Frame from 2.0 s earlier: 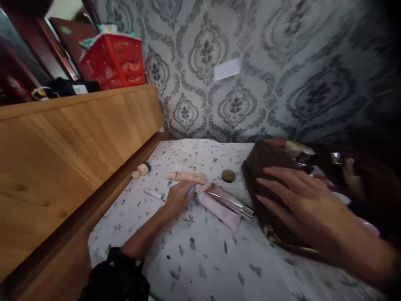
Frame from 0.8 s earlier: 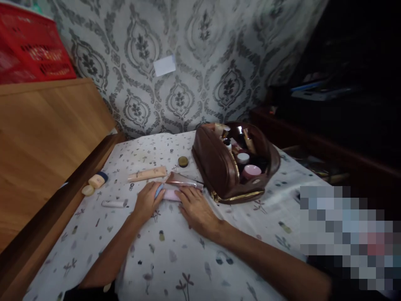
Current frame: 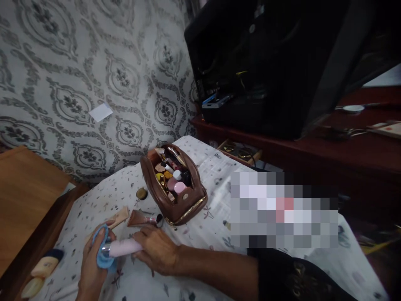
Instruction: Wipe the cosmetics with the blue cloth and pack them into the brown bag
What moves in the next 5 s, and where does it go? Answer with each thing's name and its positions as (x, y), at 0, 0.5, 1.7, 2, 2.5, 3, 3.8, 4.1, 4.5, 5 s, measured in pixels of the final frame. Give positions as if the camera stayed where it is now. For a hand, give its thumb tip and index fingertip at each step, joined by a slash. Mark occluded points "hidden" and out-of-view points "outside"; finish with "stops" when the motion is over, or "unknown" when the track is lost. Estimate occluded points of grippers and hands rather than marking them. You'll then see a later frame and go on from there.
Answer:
blue cloth: (103, 251) (108, 232) (133, 235) (128, 238) (128, 236) (116, 234) (106, 267) (112, 267) (113, 269) (112, 274)
pale pink tube with silver cap: (122, 247) (129, 234) (129, 222) (125, 221) (128, 217) (127, 235) (115, 253) (116, 265) (114, 270) (125, 250)
left hand: (107, 226)/(111, 225) (112, 217)/(115, 221) (119, 217)/(130, 215) (123, 219)/(130, 221) (123, 220)/(134, 224) (114, 217)/(118, 214) (116, 255)/(136, 247) (123, 260)/(137, 249) (124, 266)/(138, 256) (120, 255)/(142, 239)
right hand: (132, 257)/(135, 244) (128, 246)/(129, 245) (139, 233)/(131, 217) (139, 238)/(130, 217) (137, 240)/(133, 218) (143, 249)/(130, 231) (122, 233)/(129, 227) (114, 255)/(132, 236) (113, 253)/(127, 244) (128, 218)/(131, 213)

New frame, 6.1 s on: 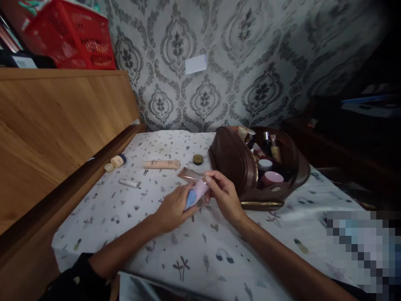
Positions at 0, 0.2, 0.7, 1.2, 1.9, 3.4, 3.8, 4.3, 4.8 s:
blue cloth: (190, 199) (182, 202) (178, 201) (178, 200) (174, 196) (165, 209) (213, 162) (224, 135) hidden
pale pink tube with silver cap: (199, 191) (196, 191) (192, 190) (192, 190) (190, 191) (197, 198) (290, 158) (329, 125) (312, 111)
left hand: (200, 207)/(198, 185) (190, 207)/(189, 197) (191, 204)/(191, 202) (191, 204)/(190, 198) (179, 193)/(179, 193) (180, 205)/(171, 207) (229, 152)/(229, 155) (238, 148)/(235, 147) (229, 156)/(226, 153)
right hand: (205, 176)/(203, 177) (205, 176)/(204, 179) (200, 181)/(192, 183) (199, 182)/(193, 185) (195, 188)/(192, 184) (182, 211)/(182, 206) (275, 176)/(263, 173) (313, 147)/(321, 138) (315, 126)/(313, 119)

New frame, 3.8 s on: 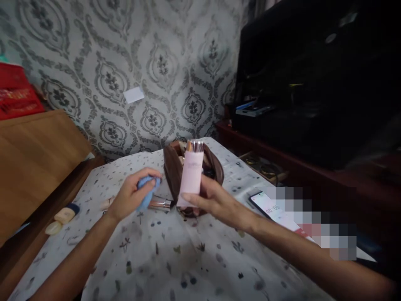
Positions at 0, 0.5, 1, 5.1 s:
blue cloth: (147, 191) (166, 155) hidden hidden
pale pink tube with silver cap: (191, 174) (217, 137) (207, 128) (185, 160)
left hand: (157, 178)/(162, 178) (180, 163)/(179, 161) (177, 170)/(176, 168) unknown
right hand: (181, 195)/(182, 190) (214, 155)/(217, 146) (212, 138)/(211, 133) (190, 167)/(186, 163)

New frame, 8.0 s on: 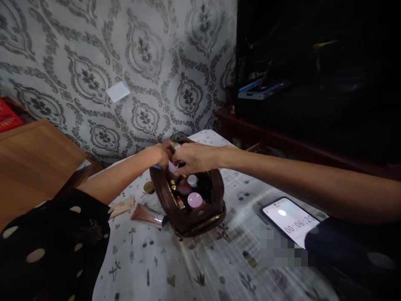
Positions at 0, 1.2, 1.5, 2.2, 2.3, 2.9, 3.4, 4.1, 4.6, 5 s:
blue cloth: hidden (149, 163) (152, 163) (152, 175) (152, 174) (149, 168) (146, 170) (146, 170) stops
small yellow-capped bottle: hidden (171, 159) (174, 161) (176, 165) (176, 165) (177, 168) (176, 168) (174, 169) (175, 170) (176, 171)
left hand: (165, 174)/(170, 167) (165, 165)/(174, 157) (169, 163)/(174, 157) (169, 169)/(177, 166) (171, 167)/(174, 167) (166, 163)/(172, 165) (163, 163)/(170, 165) (162, 163)/(170, 164) (164, 165)/(171, 167) (163, 166)/(172, 169)
right hand: (176, 175)/(181, 171) (180, 174)/(182, 173) (178, 171)/(182, 173) (186, 168)/(185, 173) (186, 168)/(184, 172) (183, 170)/(182, 172) (183, 175)/(183, 178) (185, 177)/(181, 176) (186, 180)/(176, 179) (183, 169)/(180, 171)

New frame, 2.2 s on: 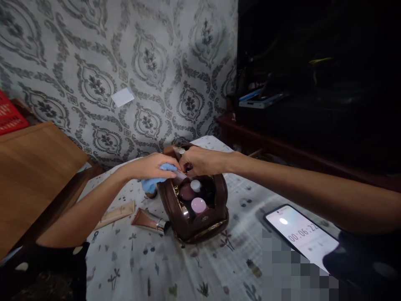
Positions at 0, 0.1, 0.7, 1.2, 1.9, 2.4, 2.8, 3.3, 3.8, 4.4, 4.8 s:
blue cloth: (155, 179) (155, 179) (152, 172) (149, 174) (150, 175) (149, 176) stops
pale pink tube with silver cap: (179, 176) (177, 176) (171, 171) (169, 170) (169, 170) (169, 173) stops
left hand: (173, 174)/(180, 171) (175, 172)/(177, 172) (169, 167)/(175, 170) (167, 168)/(173, 170) (165, 167)/(173, 169) (167, 170)/(174, 172) stops
right hand: (189, 174)/(188, 178) (189, 173)/(187, 178) (187, 176)/(185, 177) (186, 180)/(185, 183) (188, 182)/(184, 181) (189, 185)/(178, 184) (186, 175)/(183, 176) (186, 185)/(181, 183) (185, 177)/(182, 181) (183, 178)/(181, 174) (185, 179)/(180, 176)

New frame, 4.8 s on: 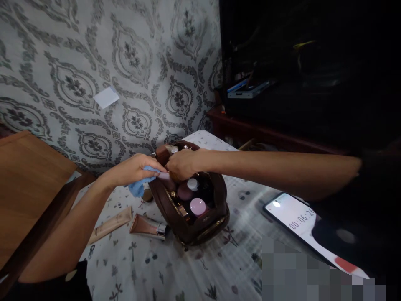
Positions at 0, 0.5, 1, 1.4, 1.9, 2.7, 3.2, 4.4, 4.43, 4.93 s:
right hand: (181, 180)/(175, 176) (175, 175)/(173, 174) (177, 174)/(174, 174) (177, 176)/(175, 173) (173, 175)/(170, 168) (165, 166)/(162, 160) (165, 165)/(164, 162) (181, 173)/(176, 173) (181, 173)/(177, 173) (179, 175)/(181, 177)

